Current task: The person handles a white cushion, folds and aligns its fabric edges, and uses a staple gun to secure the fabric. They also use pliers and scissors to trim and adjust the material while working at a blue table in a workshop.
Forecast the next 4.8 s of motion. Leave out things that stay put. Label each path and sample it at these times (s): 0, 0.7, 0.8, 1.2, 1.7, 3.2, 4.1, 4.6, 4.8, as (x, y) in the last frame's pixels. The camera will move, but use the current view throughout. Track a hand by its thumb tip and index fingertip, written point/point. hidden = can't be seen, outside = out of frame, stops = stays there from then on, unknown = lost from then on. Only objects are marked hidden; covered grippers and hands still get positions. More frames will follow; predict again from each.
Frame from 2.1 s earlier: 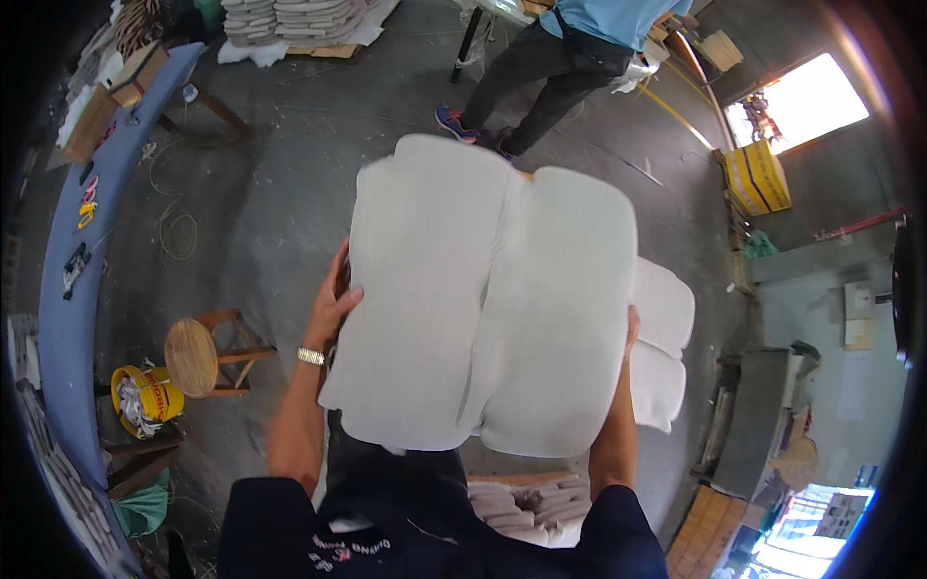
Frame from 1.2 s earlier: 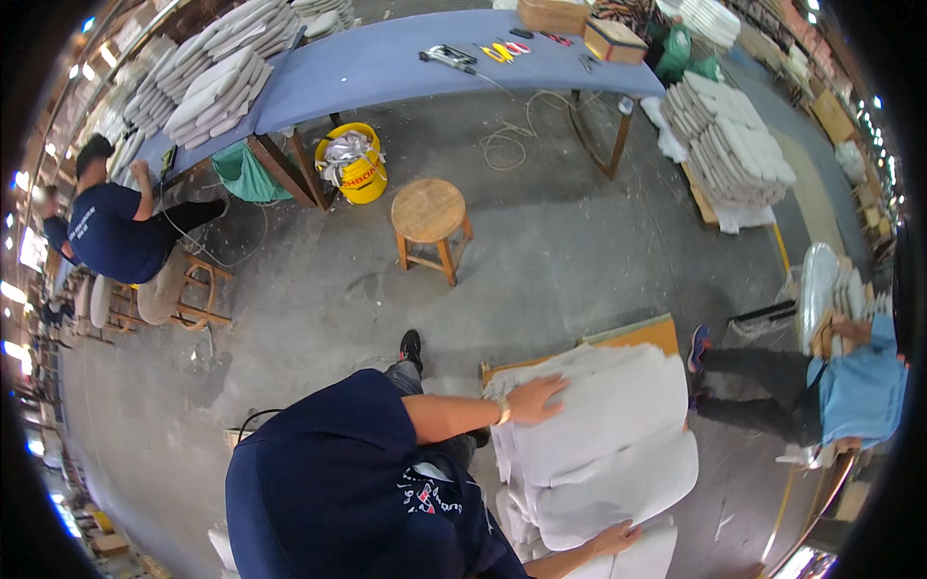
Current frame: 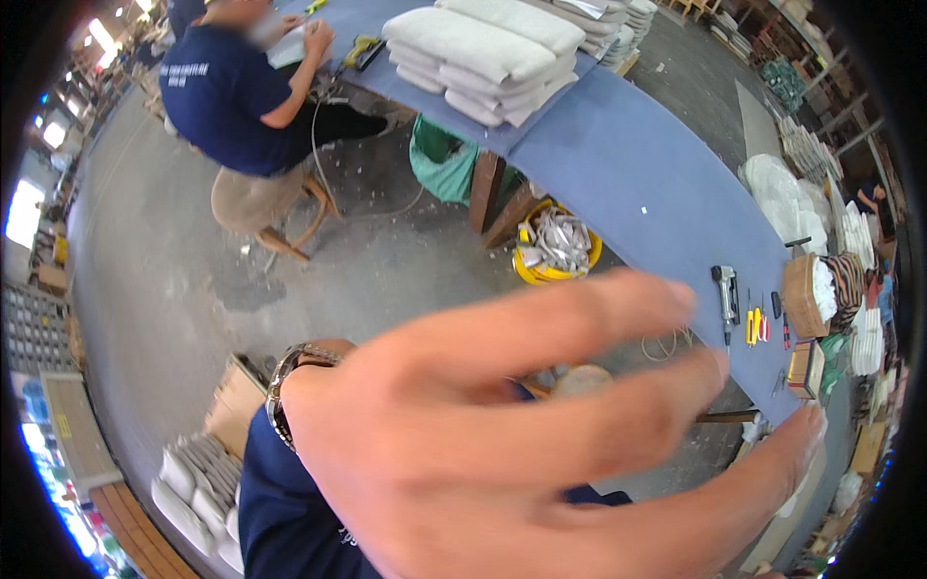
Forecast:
stack of white cushions: (485, 46) (485, 46) (485, 46) (485, 46) (493, 41) (490, 58) (487, 62) (425, 133) (382, 208)
left hand: (677, 538)/(780, 473) (409, 104)/(415, 102) (411, 100)/(417, 100) (422, 89)/(420, 95) (427, 82)/(418, 92) (428, 64)/(399, 73) (420, 67)/(408, 74) (359, 170)/(326, 171) (326, 284)/(287, 291)
right hand: (523, 416)/(522, 416) (520, 248)/(519, 248) (521, 250)/(520, 250) (589, 211)/(587, 213) (603, 47)/(598, 48) (561, 44)/(550, 59) (578, 40)/(561, 57) (474, 28)/(457, 48) (354, 73)/(346, 96)

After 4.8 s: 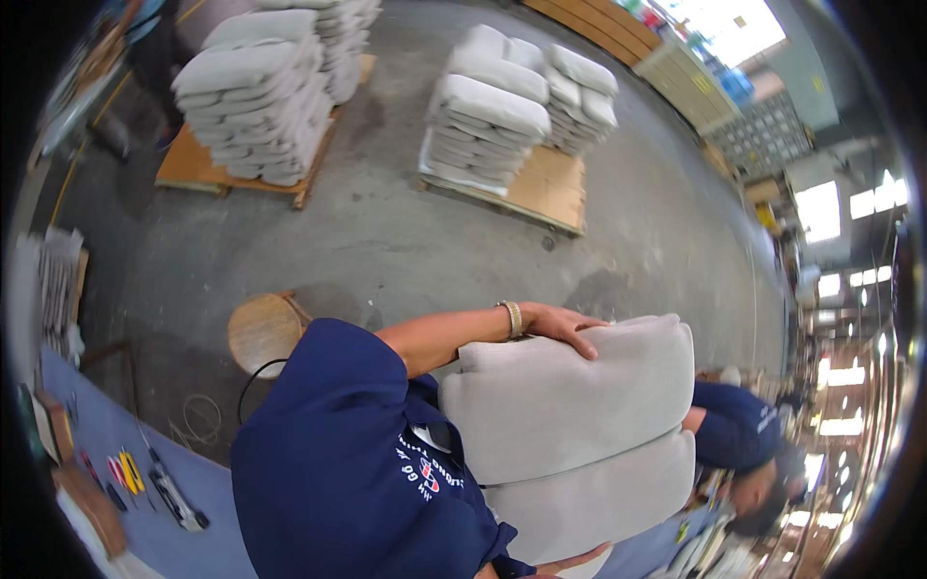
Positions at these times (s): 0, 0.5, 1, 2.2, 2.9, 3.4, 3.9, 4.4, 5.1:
stack of white cushions: (572, 434) (548, 241) (469, 98) outside (239, 33) (238, 36) (238, 36) (238, 36) hidden
left hand: (593, 360)/(605, 332) (508, 170)/(509, 144) (403, 88)/(391, 75) (207, 50)/(188, 77) (203, 99)/(206, 127) (215, 154)/(226, 157) (246, 209)/(244, 215) (328, 226)/(328, 228) (411, 485)/outside
right hand: (646, 503)/(635, 486) (666, 295)/(646, 288) (603, 126)/(580, 128) outside (272, 12)/(273, 23) (379, 134)/(383, 135) (340, 223)/(345, 229) (364, 323)/(365, 328) (331, 354)/(330, 353)

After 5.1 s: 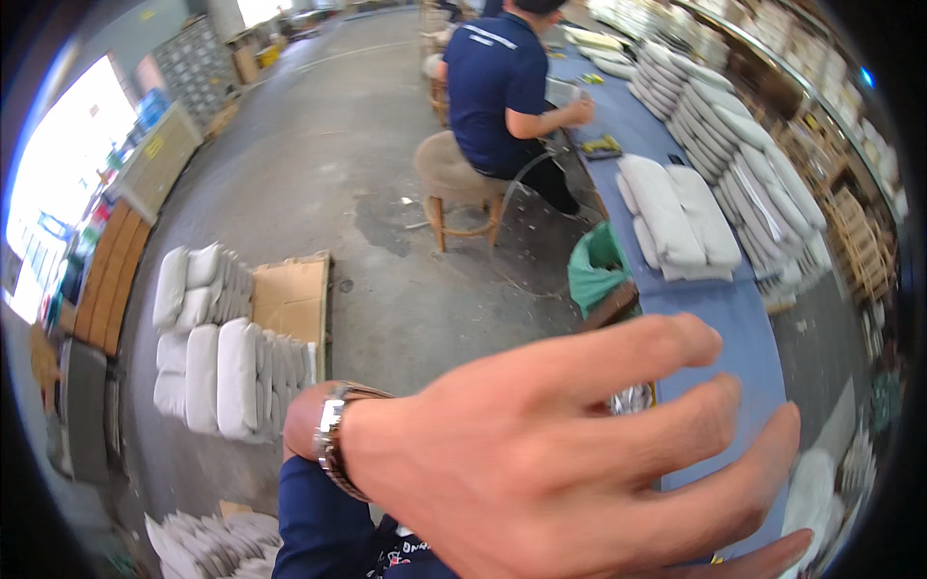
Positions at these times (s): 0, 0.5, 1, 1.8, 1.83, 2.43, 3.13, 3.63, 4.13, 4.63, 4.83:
white cushion with loose fabric edges: (795, 188) (795, 188) (795, 188) (795, 188) (795, 188) (797, 192) (797, 188) (795, 202) (798, 240) (790, 388) (796, 392)
left hand: (675, 494)/(754, 486) (597, 403)/(656, 476) (697, 242)/(717, 213) (749, 270)/(753, 268) (755, 266)/(758, 265) (806, 224)/(797, 211) (800, 212)/(794, 208) (787, 181)/(782, 174) (834, 187)/(834, 181) (799, 353)/(796, 342) (798, 373)/(794, 362)
right hand: (523, 463)/(523, 464) (525, 418)/(524, 416) (531, 469)/(530, 469) (721, 393)/(730, 397) (720, 394)/(730, 399) (714, 375)/(724, 389) (713, 373)/(724, 385) (715, 371)/(726, 383) (717, 360)/(724, 367) (801, 454)/(801, 441) (818, 414)/(826, 402)

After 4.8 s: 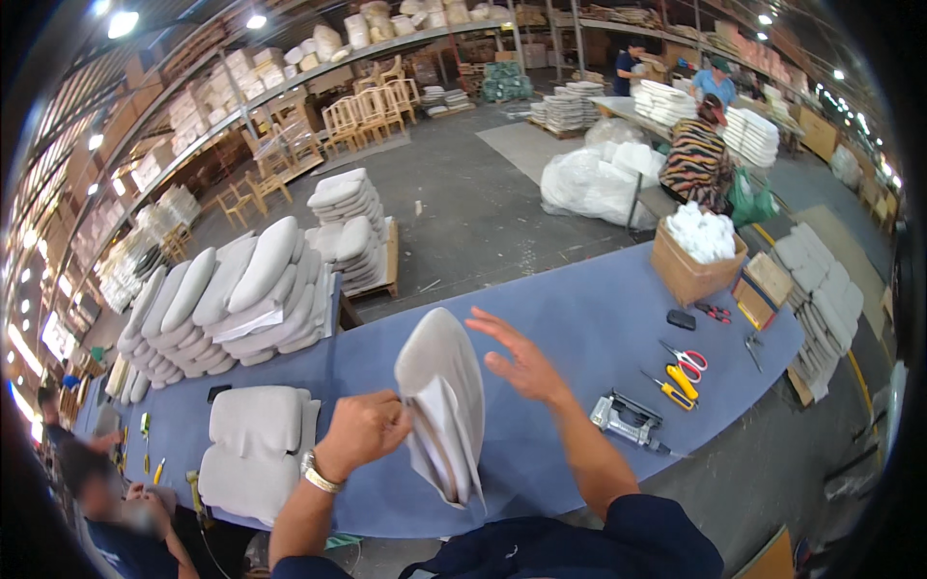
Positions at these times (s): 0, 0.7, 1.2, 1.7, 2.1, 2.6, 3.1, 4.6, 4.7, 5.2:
white cushion with loose fabric edges: (442, 402) (419, 497) (418, 498) (359, 530) (421, 465) (463, 390) (453, 379) (447, 405) stops
silver staple gun: (627, 421) (627, 421) (627, 421) (627, 421) (627, 421) (618, 418) (624, 397) stops
left hand: (410, 415)/(393, 423) (472, 478)/(464, 441) (470, 527)/(453, 490) (448, 521)/(424, 488) (426, 422)/(407, 408) (425, 320)/(411, 331) (427, 303)/(412, 332) (436, 388)/(424, 370) (435, 388)/(425, 376) (454, 389)/(429, 361)
right hand: (483, 358)/(470, 324) (431, 432)/(420, 437) (465, 451)/(462, 443) (555, 467)/(554, 465) (571, 451)/(572, 445) (607, 444)/(615, 423) (619, 410)/(628, 394) (439, 381)/(450, 384) (440, 378)/(450, 383) (455, 361)/(464, 371)

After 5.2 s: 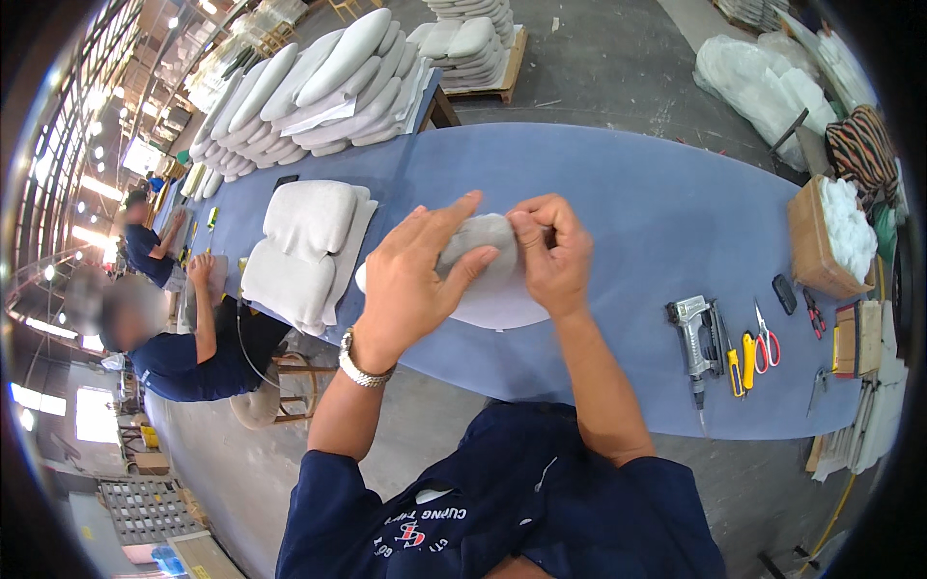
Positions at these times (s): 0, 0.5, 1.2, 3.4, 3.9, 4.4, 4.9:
white cushion with loose fabric edges: (478, 275) (523, 268) (552, 261) (509, 266) (505, 262) (523, 258) (489, 258)
left hand: (494, 252)/(475, 204) (502, 307)/(473, 244) (522, 322)/(490, 283) unknown
right hand: (514, 213)/(523, 228) (618, 177)/(610, 194) (637, 167)/(626, 187) (591, 259)/(575, 224) (582, 248)/(572, 220) (576, 243)/(570, 217) (494, 266)/(509, 226)

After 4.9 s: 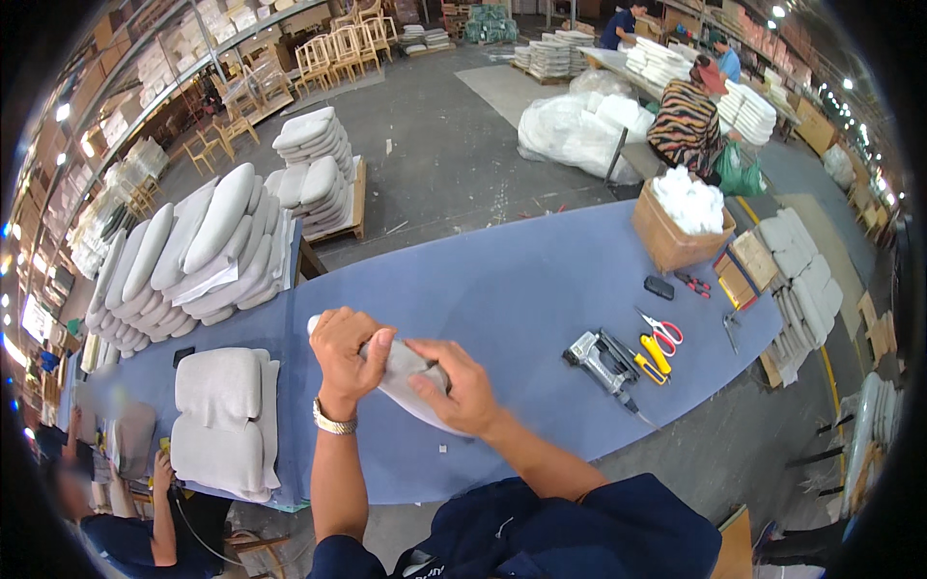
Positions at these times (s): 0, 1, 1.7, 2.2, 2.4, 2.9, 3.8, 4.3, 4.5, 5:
white cushion with loose fabric edges: (406, 376) (456, 369) (478, 395) (508, 384) (514, 387) (467, 359) (485, 401) (481, 361) (483, 363) (485, 379)
left hand: (391, 331)/(384, 339) (410, 398)/(426, 397) (446, 415)/(455, 405) (512, 410)/(495, 381) (509, 379)/(502, 368) (447, 350)/(446, 329) (477, 397)/(474, 350) outside outside outside
right hand: (412, 381)/(411, 346) (440, 416)/(449, 406) (487, 365)/(481, 379) (526, 356)/(521, 365) (526, 342)/(521, 351) (495, 393)/(487, 399) (497, 303)/(481, 313) (486, 332)/(470, 339) (485, 341)/(470, 345) (488, 347)/(472, 349)

